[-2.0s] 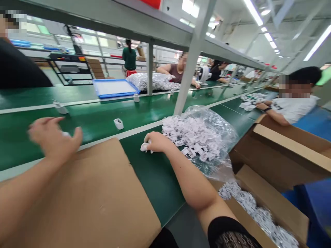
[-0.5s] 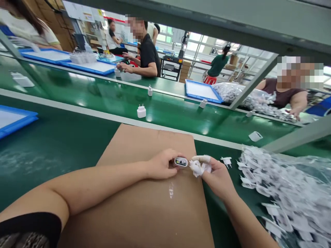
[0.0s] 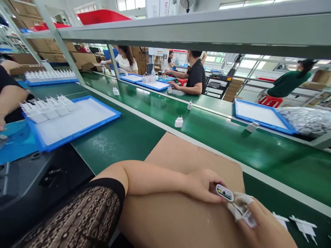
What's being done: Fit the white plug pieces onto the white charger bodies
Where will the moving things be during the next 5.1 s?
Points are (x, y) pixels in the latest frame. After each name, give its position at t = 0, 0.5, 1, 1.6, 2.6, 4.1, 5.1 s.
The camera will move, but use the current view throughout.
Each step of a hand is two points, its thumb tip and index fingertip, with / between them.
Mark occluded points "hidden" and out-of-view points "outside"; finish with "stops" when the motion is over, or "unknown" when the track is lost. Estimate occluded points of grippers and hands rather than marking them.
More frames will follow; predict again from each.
white charger body: (224, 192) (225, 192) (228, 193) (233, 193) (230, 195) (241, 175) (229, 141)
white charger body: outside outside outside outside outside outside (223, 138)
handful of white plug pieces: (242, 210) (247, 221) (249, 228) (250, 204) (250, 204) (285, 218) (246, 207)
left hand: (228, 206)/(229, 195) (228, 206)/(229, 195) (227, 204)/(230, 191) (232, 204)/(231, 194) (226, 212)/(227, 195) (233, 177)/(221, 171) (236, 147)/(235, 138)
right hand: (237, 210)/(233, 201) (251, 228)/(237, 213) (245, 226)/(237, 218) (243, 198)/(241, 188) (243, 197)/(244, 191) (273, 212)/(273, 191) (250, 221)/(240, 200)

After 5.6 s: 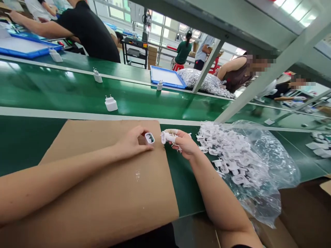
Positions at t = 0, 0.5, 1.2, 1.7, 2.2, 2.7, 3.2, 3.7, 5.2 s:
white charger body: (149, 138) (155, 143) (150, 144) (141, 146) (138, 147) (142, 147) (150, 146) (141, 107) (101, 102)
handful of white plug pieces: (170, 138) (162, 143) (164, 144) (162, 141) (155, 148) (155, 148) (160, 145) (190, 136) (153, 153)
left hand: (155, 146)/(151, 135) (151, 151)/(149, 141) (152, 153)/(151, 142) (151, 156)/(152, 146) (152, 154)/(151, 150) (152, 153)/(150, 150) (154, 151)/(146, 151) (145, 110)/(141, 112) unknown
right hand: (167, 139)/(166, 133) (156, 147)/(157, 140) (164, 148)/(159, 141) (156, 142)/(159, 136) (156, 153)/(146, 143) (155, 154)/(148, 145) (155, 148)/(152, 134) (193, 140)/(191, 136) (147, 160)/(148, 150)

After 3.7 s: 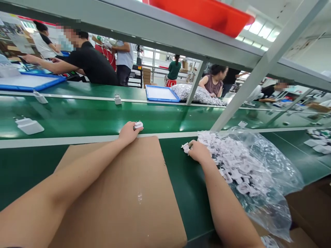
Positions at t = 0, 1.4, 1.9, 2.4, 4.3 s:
white charger body: (138, 126) outside stops
handful of white plug pieces: (188, 147) (153, 171) (152, 171) (155, 164) hidden
right hand: (191, 152)/(189, 147) (147, 179)/(148, 168) (147, 178)/(148, 171) (154, 170)/(149, 161) unknown

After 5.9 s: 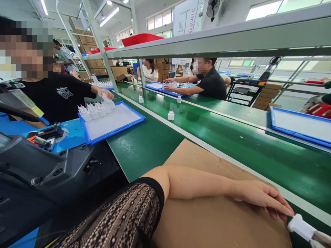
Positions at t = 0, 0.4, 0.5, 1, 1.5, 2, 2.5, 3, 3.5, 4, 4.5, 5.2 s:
white charger body: outside outside outside outside outside outside outside outside outside (303, 201) (274, 217) (272, 216)
handful of white plug pieces: hidden hidden hidden (328, 245) (318, 230) outside outside (293, 242) (275, 234) outside (301, 236) (294, 228)

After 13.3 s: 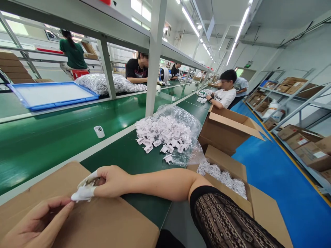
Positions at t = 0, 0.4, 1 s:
handful of white plug pieces: (84, 192) (88, 189) (120, 143)
right hand: (87, 202)/(78, 190) (81, 199)/(79, 190) (116, 145)/(118, 143)

